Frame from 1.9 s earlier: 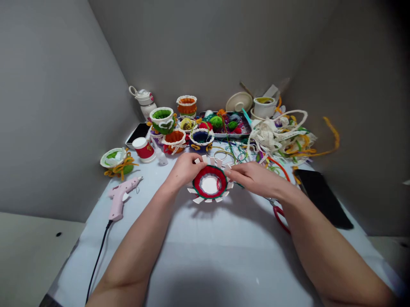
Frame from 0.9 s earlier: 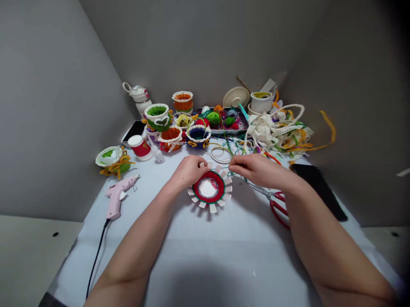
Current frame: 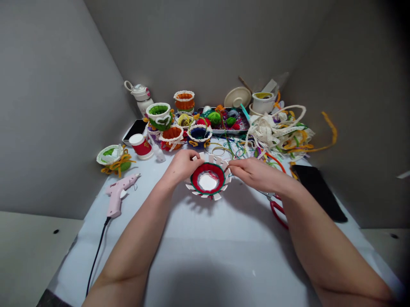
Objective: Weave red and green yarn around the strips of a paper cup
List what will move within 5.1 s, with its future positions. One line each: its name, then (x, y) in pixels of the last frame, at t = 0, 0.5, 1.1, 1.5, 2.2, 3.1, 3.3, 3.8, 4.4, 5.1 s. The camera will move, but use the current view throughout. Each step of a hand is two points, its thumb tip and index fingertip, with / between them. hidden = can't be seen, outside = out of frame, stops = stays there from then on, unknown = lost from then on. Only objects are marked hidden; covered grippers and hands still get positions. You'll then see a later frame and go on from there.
paper cup with cut strips and woven yarn: (208, 178) (211, 186) (208, 189) (208, 188) (210, 180) (210, 191) (208, 190) (209, 179) (212, 184) (212, 190)
left hand: (203, 161)/(200, 166) (204, 171)/(206, 170) (210, 171)/(206, 176) (207, 170)/(204, 174) (206, 162)/(203, 168) (210, 172)/(207, 176) (209, 171)/(205, 175) (208, 161)/(202, 167) (204, 164)/(202, 168) (213, 171)/(210, 175)

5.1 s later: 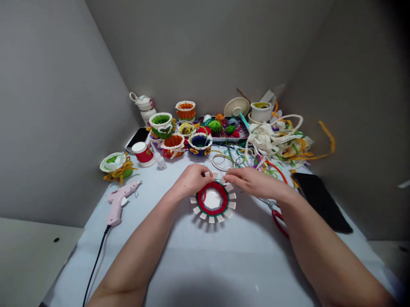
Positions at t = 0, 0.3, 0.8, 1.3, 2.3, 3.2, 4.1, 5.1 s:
paper cup with cut strips and woven yarn: (213, 198) (212, 197) (210, 199) (210, 197) (211, 188) (212, 195) (211, 186) (212, 196)
left hand: (214, 179)/(211, 182) (210, 178)/(209, 181) (209, 179)/(207, 182) (207, 178)/(206, 181) (203, 171)/(203, 173) (212, 176)/(209, 180) (207, 169)/(203, 174) (211, 179)/(207, 184)
right hand: (224, 178)/(234, 187) (232, 179)/(234, 185) (233, 187)/(235, 194) (233, 185)/(242, 193) (227, 183)/(241, 191) (229, 178)/(234, 185) (234, 179)/(235, 189) (229, 177)/(235, 184)

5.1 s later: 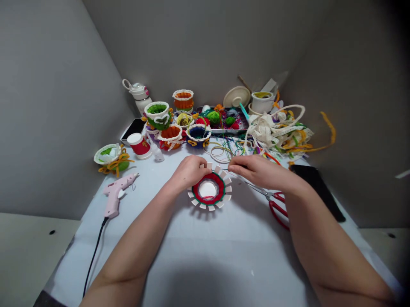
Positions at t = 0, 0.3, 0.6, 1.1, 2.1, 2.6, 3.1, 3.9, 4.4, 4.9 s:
paper cup with cut strips and woven yarn: (209, 188) (208, 189) (210, 182) (210, 178) (207, 188) (208, 179) (212, 187) (208, 187) (207, 187) (208, 178)
left hand: (209, 171)/(205, 176) (208, 171)/(203, 176) (209, 166)/(202, 172) (205, 160)/(200, 168) (208, 169)/(204, 174) (205, 160)/(201, 168) (205, 169)/(204, 170) (212, 169)/(206, 175) (209, 168)/(204, 174) (205, 160)/(201, 168)

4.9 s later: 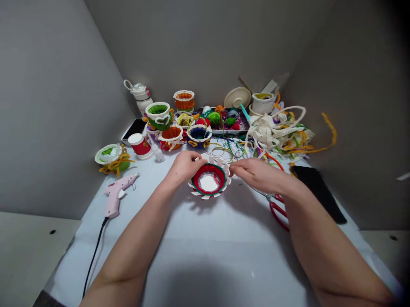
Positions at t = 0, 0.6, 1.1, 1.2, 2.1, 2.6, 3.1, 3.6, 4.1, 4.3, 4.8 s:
paper cup with cut strips and woven yarn: (209, 179) (212, 192) (208, 186) (208, 186) (207, 180) (212, 188) (209, 189) (207, 189) (210, 183) (210, 183) (211, 191)
left hand: (206, 161)/(202, 168) (215, 176)/(214, 176) (211, 168)/(207, 173) (209, 168)/(207, 173) (205, 164)/(202, 169) (206, 173)/(207, 171) (211, 169)/(207, 175) (206, 170)/(205, 175) (205, 165)/(203, 171) (203, 165)/(202, 170) (213, 173)/(211, 178)
right hand: (231, 170)/(233, 181) (225, 176)/(236, 184) (227, 171)/(231, 178) (227, 169)/(230, 175) (228, 174)/(230, 183) (223, 173)/(234, 180) (224, 168)/(229, 179) (227, 172)/(228, 179) (230, 171)/(236, 181) (225, 173)/(237, 181) (221, 178)/(232, 185)

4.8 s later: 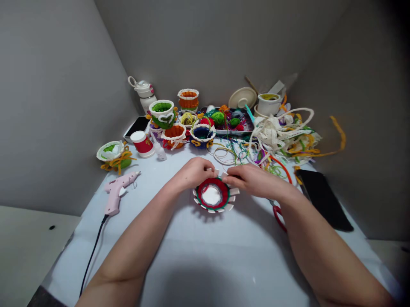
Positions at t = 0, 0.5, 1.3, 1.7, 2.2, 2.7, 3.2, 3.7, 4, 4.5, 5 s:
paper cup with cut strips and woven yarn: (213, 193) (209, 188) (213, 182) (215, 196) (212, 189) (211, 188) (210, 183) (215, 190) (214, 197) (213, 190) (211, 190)
left hand: (215, 174)/(213, 179) (209, 169)/(207, 173) (206, 163)/(205, 166) (217, 178)/(216, 180) (212, 168)/(209, 175) (211, 170)/(208, 175) (209, 164)/(205, 171) (216, 179)/(218, 170) (219, 179)/(219, 182) (214, 172)/(214, 176) (213, 172)/(210, 177)
right hand: (224, 179)/(235, 187) (231, 174)/(234, 181) (230, 175)/(240, 185) (228, 179)/(238, 187) (232, 173)/(232, 179) (237, 176)/(237, 184) (233, 176)/(234, 186) (232, 180)/(241, 188) (224, 182)/(235, 190) (232, 173)/(234, 179) (233, 177)/(232, 183)

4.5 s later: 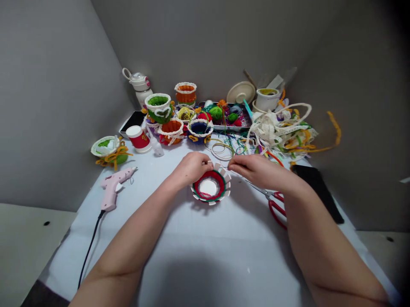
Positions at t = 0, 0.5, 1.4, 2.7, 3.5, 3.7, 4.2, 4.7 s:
paper cup with cut strips and woven yarn: (210, 185) (208, 185) (212, 189) (208, 184) (209, 191) (205, 186) (170, 166) (193, 186)
green yarn strand: (231, 151) (232, 149) (231, 151) (233, 152) (232, 153) (232, 151) (239, 158) (235, 169)
left hand: (212, 167)/(211, 171) (210, 167)/(207, 172) (212, 174)/(213, 170) (207, 166)/(206, 170) (210, 176)/(211, 174) (209, 168)/(206, 173) (174, 146)/(170, 152) (198, 162)/(196, 168)
right hand: (229, 167)/(231, 174) (230, 172)/(229, 177) (224, 173)/(234, 181) (233, 180)/(231, 186) (220, 177)/(232, 189) (225, 173)/(227, 179) (276, 136)/(278, 143) (265, 136)/(256, 133)

